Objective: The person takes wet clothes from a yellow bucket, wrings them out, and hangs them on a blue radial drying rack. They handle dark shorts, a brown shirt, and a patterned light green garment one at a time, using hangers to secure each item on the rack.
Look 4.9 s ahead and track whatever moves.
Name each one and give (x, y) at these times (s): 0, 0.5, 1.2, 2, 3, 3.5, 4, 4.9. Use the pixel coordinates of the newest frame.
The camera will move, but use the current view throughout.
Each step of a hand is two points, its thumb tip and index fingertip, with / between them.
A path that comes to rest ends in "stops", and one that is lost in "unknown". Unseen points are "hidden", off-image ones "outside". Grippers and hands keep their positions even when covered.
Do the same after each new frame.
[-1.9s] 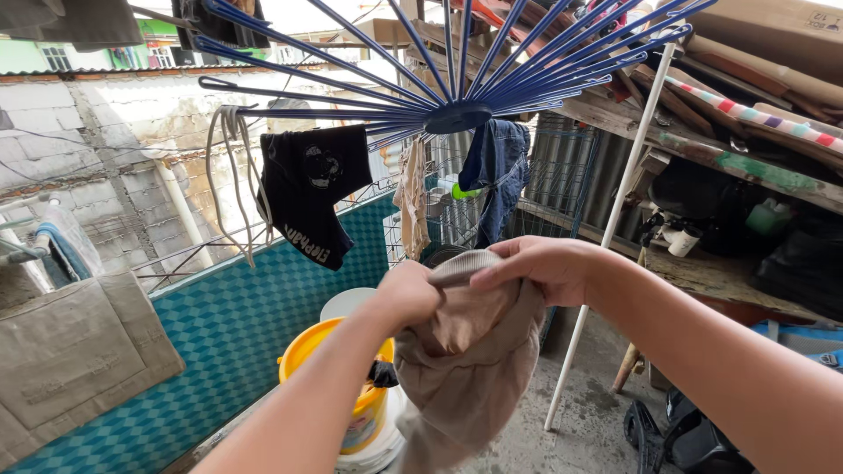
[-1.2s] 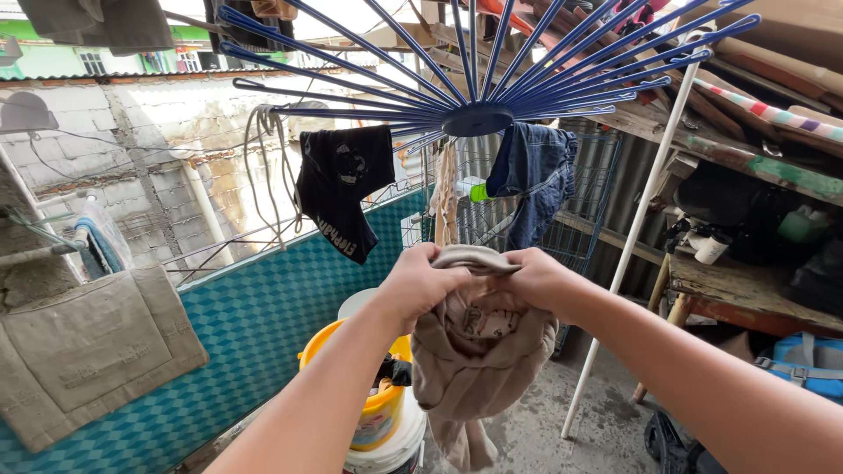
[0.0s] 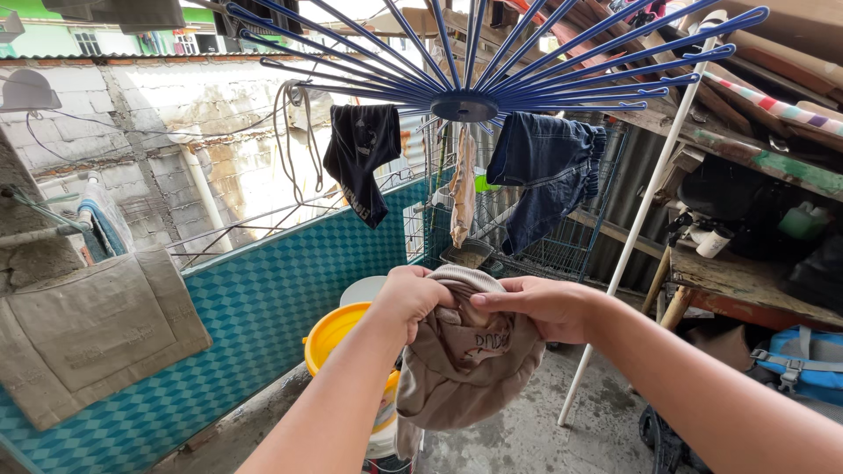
light brown child's pants: (468, 353) (471, 355) (464, 367) (419, 363) (448, 300) (446, 325) (452, 319) (452, 365)
left hand: (454, 299)/(449, 285) (440, 309)/(439, 298) (435, 312)/(434, 294) (424, 279)/(426, 274) (431, 303)/(434, 322) (388, 279)/(410, 291) (326, 274)/(329, 277) (405, 307)/(415, 285)
right hand: (477, 302)/(467, 306) (474, 308)/(456, 290) (484, 318)/(469, 295) (485, 300)/(485, 292) (463, 229)/(468, 229) (494, 247)/(491, 251) (629, 261)/(638, 257) (463, 333)/(446, 290)

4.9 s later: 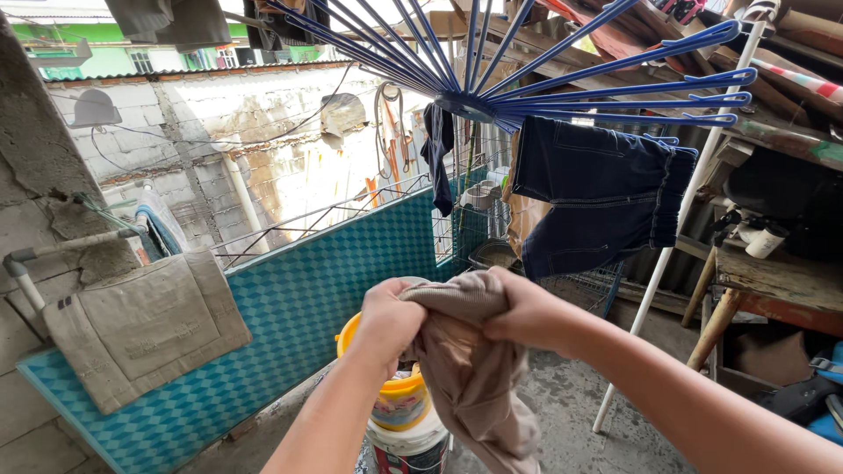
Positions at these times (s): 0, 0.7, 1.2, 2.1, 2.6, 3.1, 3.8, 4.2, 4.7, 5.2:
light brown child's pants: (474, 362) (477, 354) (461, 346) (459, 336) (464, 337) (426, 356) (420, 335) (418, 339) (419, 332) (443, 335)
left hand: (427, 304)/(437, 283) (474, 316)/(452, 278) (444, 304)/(413, 260) (436, 294)/(428, 281) (441, 303)/(435, 275) (418, 288)/(422, 283) (355, 320)/(334, 303) (394, 252)/(401, 266) (395, 266)/(381, 241) (403, 263)/(414, 242)
right hand: (485, 331)/(468, 288) (493, 292)/(479, 289) (475, 304)/(477, 297) (489, 277)/(464, 273) (493, 283)/(476, 279) (508, 303)/(520, 301) (557, 231)/(560, 236) (523, 289)/(527, 262) (448, 237)/(432, 240) (487, 251)/(484, 242)

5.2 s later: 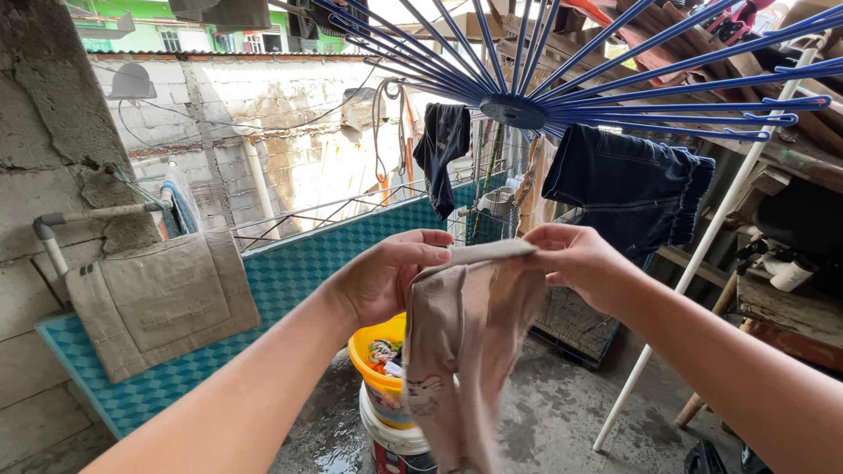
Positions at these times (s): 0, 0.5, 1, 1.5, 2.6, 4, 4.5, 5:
light brown child's pants: (468, 336) (459, 338) (470, 345) (438, 335) (299, 287) (223, 65) (234, 112) (258, 145)
blue radial drying rack: (514, 112) (514, 112) (514, 112) (514, 112) (514, 112) (514, 112) (523, 93) (501, 74)
left hand: (438, 259)/(448, 240) (384, 280)/(398, 278) (399, 310)/(412, 301) (468, 215)/(475, 219) (262, 166)/(263, 145) outside outside (195, 31)/(188, 37)
right hand: (519, 257)/(515, 247) (543, 266)/(541, 275) (571, 281)/(564, 287) (542, 279)/(524, 270) (493, 289)/(485, 292) outside (431, 55)/(439, 63) (394, 43)/(403, 26)

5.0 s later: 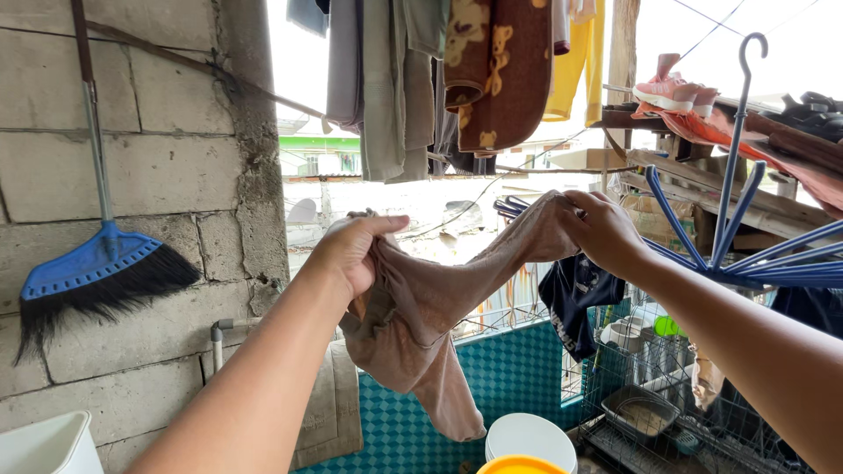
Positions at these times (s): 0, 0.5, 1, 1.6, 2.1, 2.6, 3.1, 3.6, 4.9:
light brown child's pants: (428, 300) (426, 329) (457, 301) (514, 293) (484, 287) (485, 289) (484, 306) (526, 299) (575, 367)
blue radial drying rack: (722, 276) (721, 280) (720, 271) (748, 265) (706, 280) (704, 285) (731, 283) (750, 283) (736, 281)
left hand: (403, 216)/(393, 216) (387, 285)/(367, 245) (423, 243)/(425, 243) (451, 220)/(458, 220) (418, 233)/(421, 224) (434, 231)/(435, 227) (414, 257)/(424, 250) (491, 236)/(499, 202) (549, 298)/(546, 300)
right hand: (560, 212)/(565, 195) (570, 232)/(576, 230) (612, 229)/(615, 229) (611, 210)/(607, 192) (613, 238)/(610, 254) (573, 237)/(567, 237) (569, 261)/(564, 259) (590, 261)/(588, 260) (610, 298)/(599, 290)

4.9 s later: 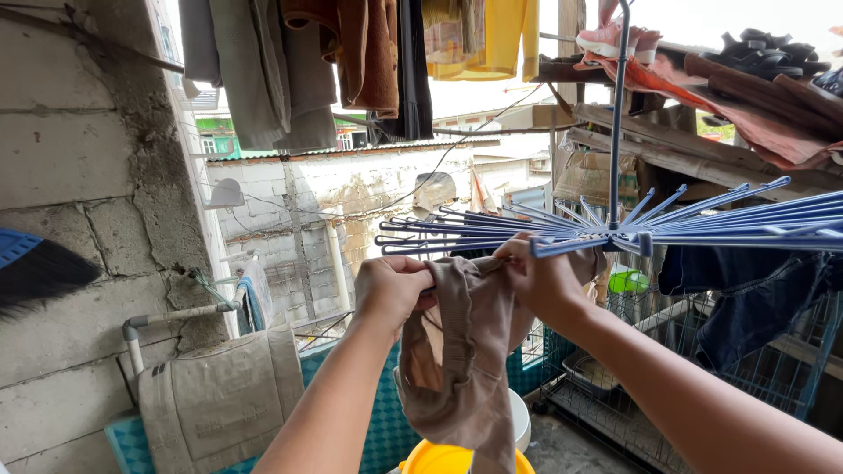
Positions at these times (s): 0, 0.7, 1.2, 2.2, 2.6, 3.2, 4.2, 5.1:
light brown child's pants: (468, 342) (501, 361) (507, 372) (495, 389) (481, 375) (480, 359) (486, 332) (467, 335)
blue radial drying rack: (614, 240) (617, 236) (614, 244) (596, 240) (584, 244) (594, 241) (619, 245) (598, 244)
left hand: (437, 271)/(436, 273) (447, 299)/(451, 300) (460, 313)/(452, 310) (454, 293)/(450, 291) (450, 288)/(447, 295) (444, 291)/(432, 288) (449, 280)/(463, 281) (435, 239)/(437, 256)
right hand: (506, 265)/(497, 257) (484, 301)/(488, 293) (492, 300)/(503, 288) (467, 309)/(473, 306) (478, 308)/(476, 299) (554, 299)/(557, 289) (543, 314)/(554, 328) (494, 250)/(486, 237)

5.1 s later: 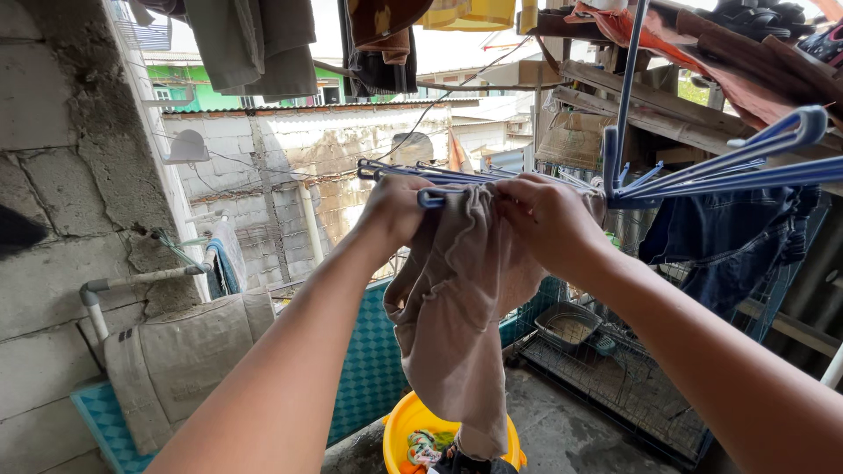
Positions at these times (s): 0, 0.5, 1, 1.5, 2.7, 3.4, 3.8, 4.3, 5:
light brown child's pants: (468, 296) (472, 297) (466, 288) (492, 286) (461, 269) (448, 255) (457, 266) (461, 248) (426, 260)
blue radial drying rack: (626, 198) (628, 196) (643, 208) (636, 197) stops
left hand: (436, 193)/(436, 213) (440, 222)/(443, 231) (417, 222)/(411, 226) (416, 302)/(414, 285) (341, 293)/(341, 304) (384, 297)/(380, 292) (356, 303)/(346, 301) (385, 314)/(382, 314) (375, 324)/(374, 324)
right hand: (502, 205)/(492, 192) (500, 218)/(491, 198) (531, 231)/(537, 207) (536, 295)/(531, 305) (541, 380)/(533, 372) (538, 411)/(519, 395) (588, 387)/(582, 387) (567, 390)/(568, 374) (460, 195)/(465, 193)

